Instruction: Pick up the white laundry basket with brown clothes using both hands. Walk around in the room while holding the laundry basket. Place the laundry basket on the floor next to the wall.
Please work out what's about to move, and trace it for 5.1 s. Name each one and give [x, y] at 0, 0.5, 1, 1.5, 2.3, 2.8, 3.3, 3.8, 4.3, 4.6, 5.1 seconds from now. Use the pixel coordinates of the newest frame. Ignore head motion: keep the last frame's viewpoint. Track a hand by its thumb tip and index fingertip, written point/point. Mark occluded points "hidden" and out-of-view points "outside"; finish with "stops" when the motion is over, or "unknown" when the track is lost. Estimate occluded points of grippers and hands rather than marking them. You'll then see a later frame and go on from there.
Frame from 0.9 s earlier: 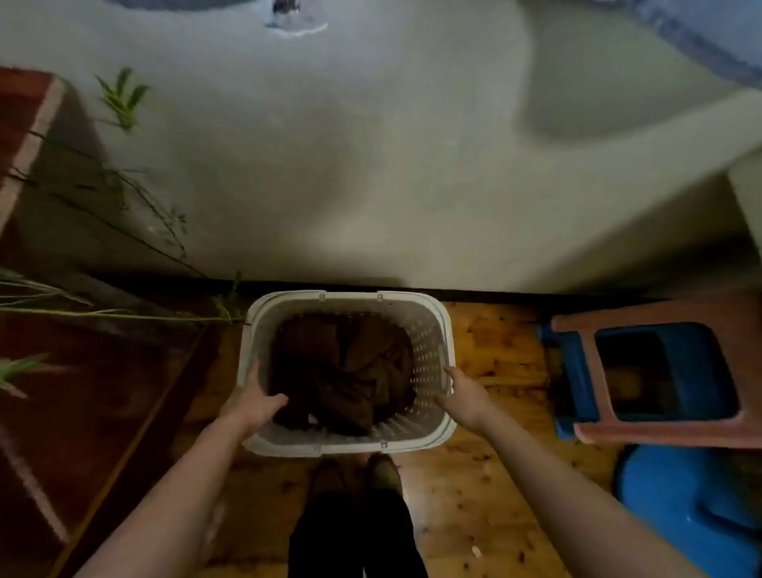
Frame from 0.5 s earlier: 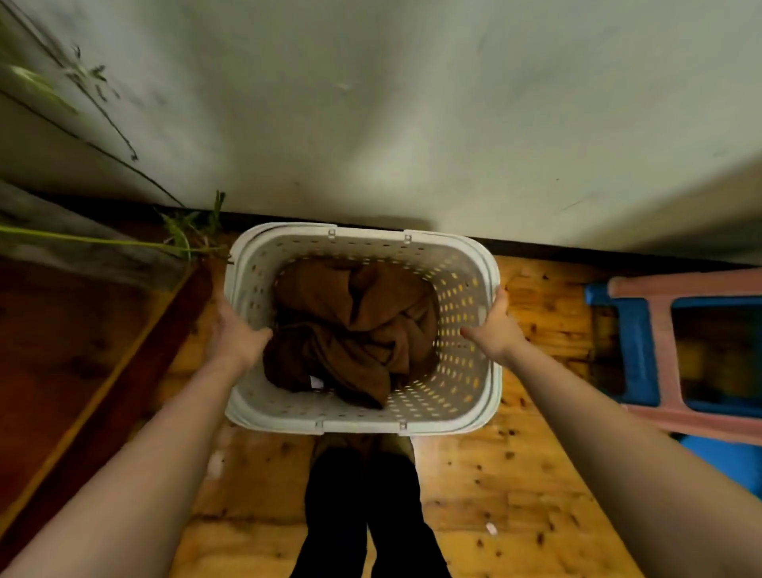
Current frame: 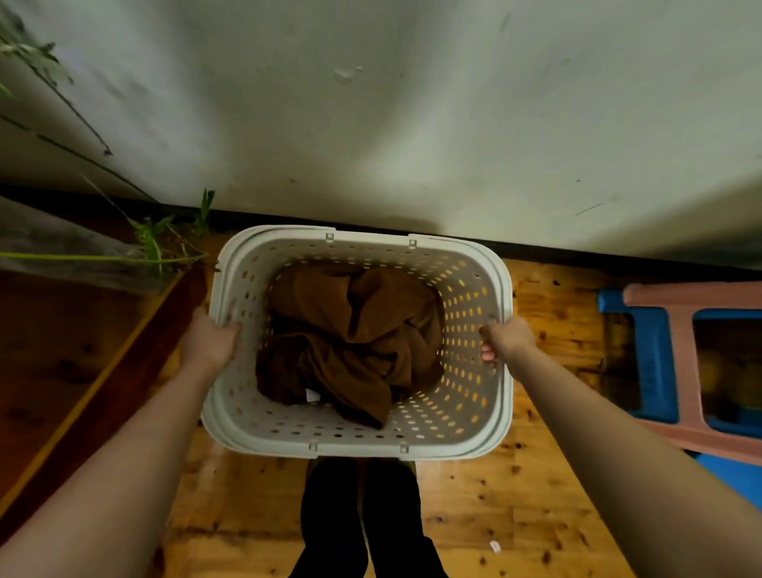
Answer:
white laundry basket with brown clothes: [360, 342] [389, 385] hidden hidden hidden hidden hidden hidden hidden hidden outside
left hand: [236, 320]/[216, 314] [144, 330]/[144, 341] unknown
right hand: [484, 332]/[483, 341] [571, 276]/[579, 305] unknown

